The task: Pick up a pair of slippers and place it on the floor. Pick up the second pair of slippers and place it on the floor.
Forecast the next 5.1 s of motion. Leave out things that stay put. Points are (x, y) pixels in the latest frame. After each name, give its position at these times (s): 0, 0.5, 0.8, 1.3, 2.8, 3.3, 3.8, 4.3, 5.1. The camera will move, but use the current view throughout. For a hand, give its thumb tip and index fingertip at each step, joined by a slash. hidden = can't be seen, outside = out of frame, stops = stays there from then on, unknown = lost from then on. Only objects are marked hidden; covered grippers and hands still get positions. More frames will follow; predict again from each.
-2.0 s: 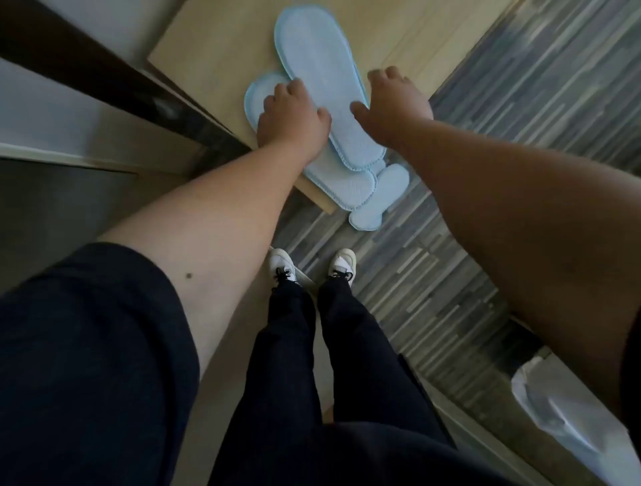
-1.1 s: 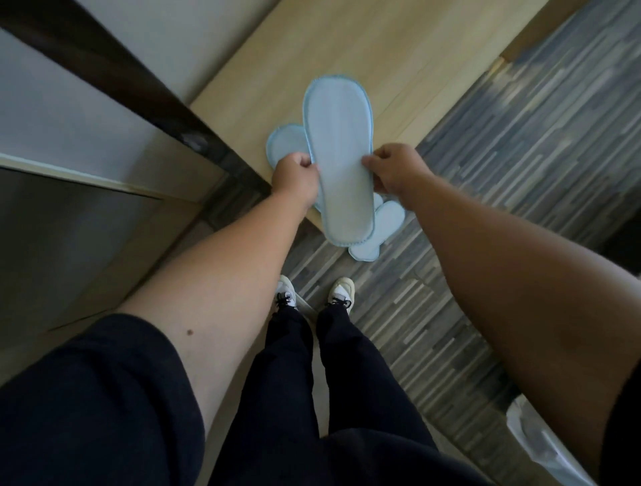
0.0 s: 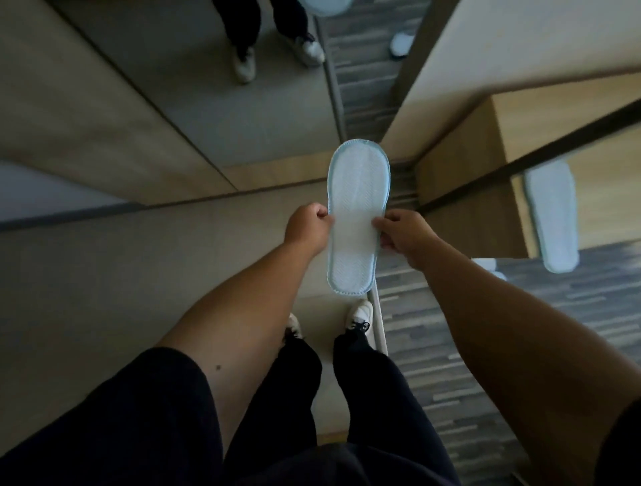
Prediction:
blue slipper with white sole: (356, 216) (338, 192) (335, 206) (338, 216) (342, 213) (341, 206) stops
left hand: (331, 217)/(331, 223) (338, 197)/(345, 197) (312, 202)/(321, 205) (323, 214)/(327, 218) (327, 208)/(328, 212) (330, 211)/(324, 209) (355, 226)/(351, 183) (485, 259)/(498, 208) (629, 261)/(619, 226)
right hand: (374, 221)/(373, 225) (342, 204)/(345, 205) (352, 192)/(353, 189) (350, 216)/(351, 220) (355, 206)/(357, 208) (355, 209)/(360, 206) (386, 236)/(404, 197) (543, 291)/(588, 254) outside

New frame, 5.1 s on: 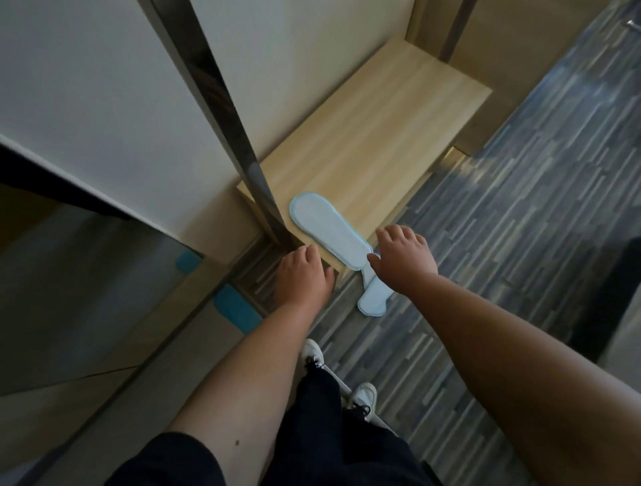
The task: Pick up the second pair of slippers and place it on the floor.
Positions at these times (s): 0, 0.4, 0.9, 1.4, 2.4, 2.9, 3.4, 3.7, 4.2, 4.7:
blue slipper with white sole: (330, 231) (330, 231) (325, 239) (337, 241) (148, 387) outside (97, 443) (112, 418) (175, 392) (209, 355)
left hand: (329, 267)/(312, 247) (319, 248)/(304, 232) (317, 243)/(312, 250) (317, 239)/(317, 244) (120, 409)/(131, 418) outside (72, 463)/(81, 460) (103, 422)/(111, 417) (159, 397)/(163, 395) (193, 360)/(198, 362)
right hand: (369, 254)/(379, 231) (350, 232)/(359, 216) (340, 230)/(345, 226) (355, 235)/(354, 240) (161, 364)/(171, 375) (63, 478)/(76, 481) (105, 432)/(115, 431) (111, 427)/(116, 425) (176, 383)/(181, 386) (209, 346)/(213, 350)

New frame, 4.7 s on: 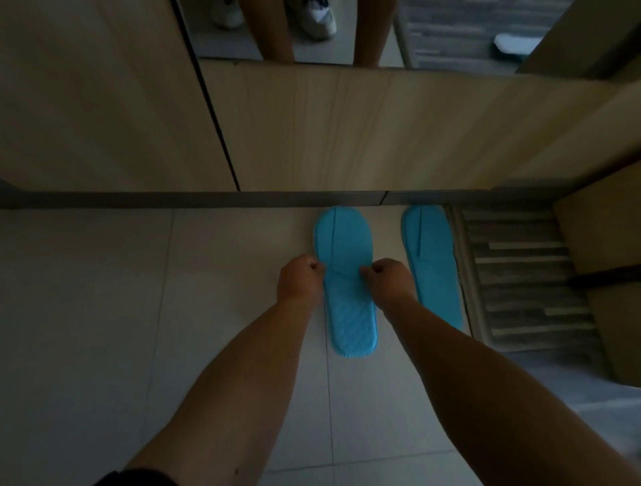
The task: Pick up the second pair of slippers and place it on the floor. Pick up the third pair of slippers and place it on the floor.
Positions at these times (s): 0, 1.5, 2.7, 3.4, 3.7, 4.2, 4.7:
blue slipper with white sole: (347, 281) (357, 255) stops
left hand: (321, 265)/(321, 276) outside unknown
right hand: (363, 268)/(367, 280) outside unknown

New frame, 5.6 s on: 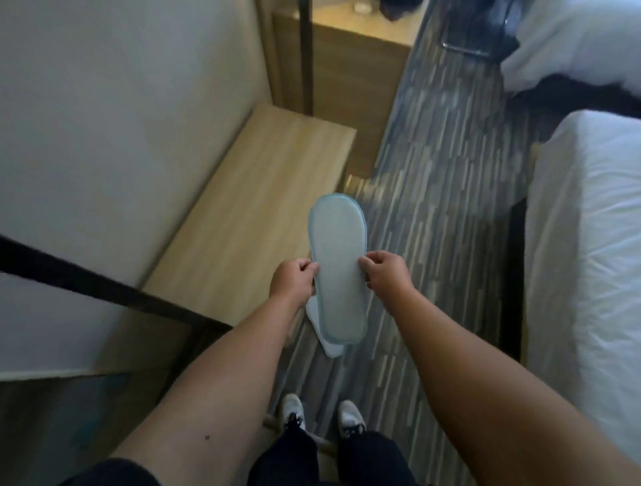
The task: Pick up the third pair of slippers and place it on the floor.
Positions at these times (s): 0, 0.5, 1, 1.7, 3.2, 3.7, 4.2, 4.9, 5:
blue slipper with white sole: (340, 269) (208, 357) outside outside outside outside outside outside outside
left hand: (316, 264)/(318, 270) (172, 378)/(177, 377) outside outside outside outside outside outside outside
right hand: (360, 259)/(358, 262) (217, 332)/(220, 341) outside outside outside outside outside outside outside

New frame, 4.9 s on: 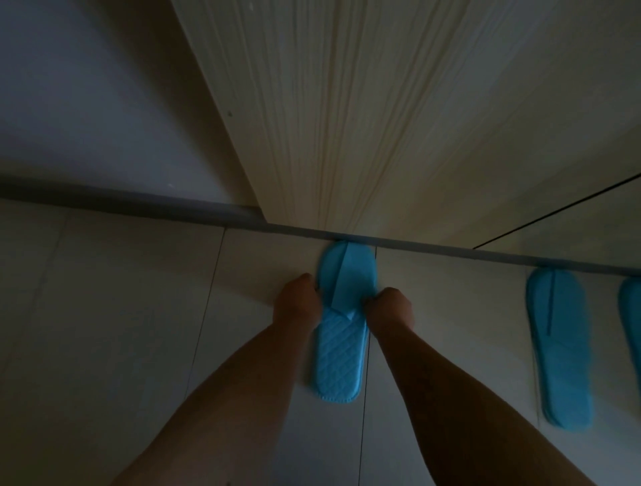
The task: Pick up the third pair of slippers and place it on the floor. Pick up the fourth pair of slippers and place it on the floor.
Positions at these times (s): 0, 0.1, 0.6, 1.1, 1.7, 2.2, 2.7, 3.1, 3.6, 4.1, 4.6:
blue slipper with white sole: (345, 320) (343, 321) (405, 394) stops
left hand: (314, 287)/(309, 289) (313, 288)/(302, 289) outside unknown
right hand: (369, 298)/(373, 304) (371, 300)/(374, 304) outside unknown

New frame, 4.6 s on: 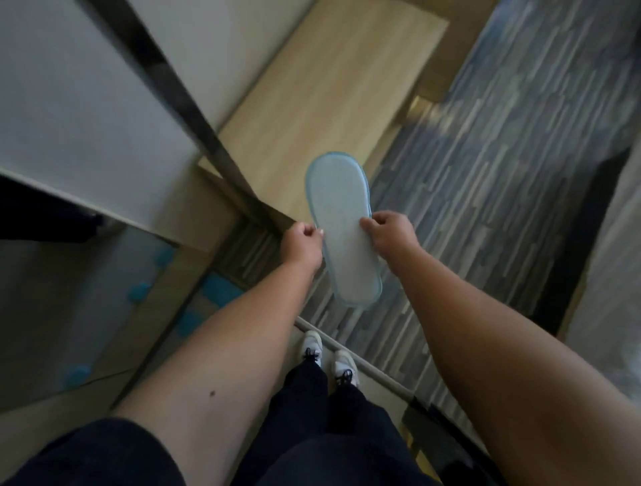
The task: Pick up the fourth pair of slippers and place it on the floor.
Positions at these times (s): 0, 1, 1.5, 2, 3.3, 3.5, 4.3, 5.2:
blue slipper with white sole: (344, 228) outside outside outside outside outside (117, 474) (118, 474)
left hand: (323, 230)/(321, 233) outside outside outside outside outside (97, 484)/(101, 484) (95, 484)/(98, 485)
right hand: (361, 220)/(360, 226) outside outside outside outside outside (116, 463)/(120, 466) (116, 462)/(121, 462)

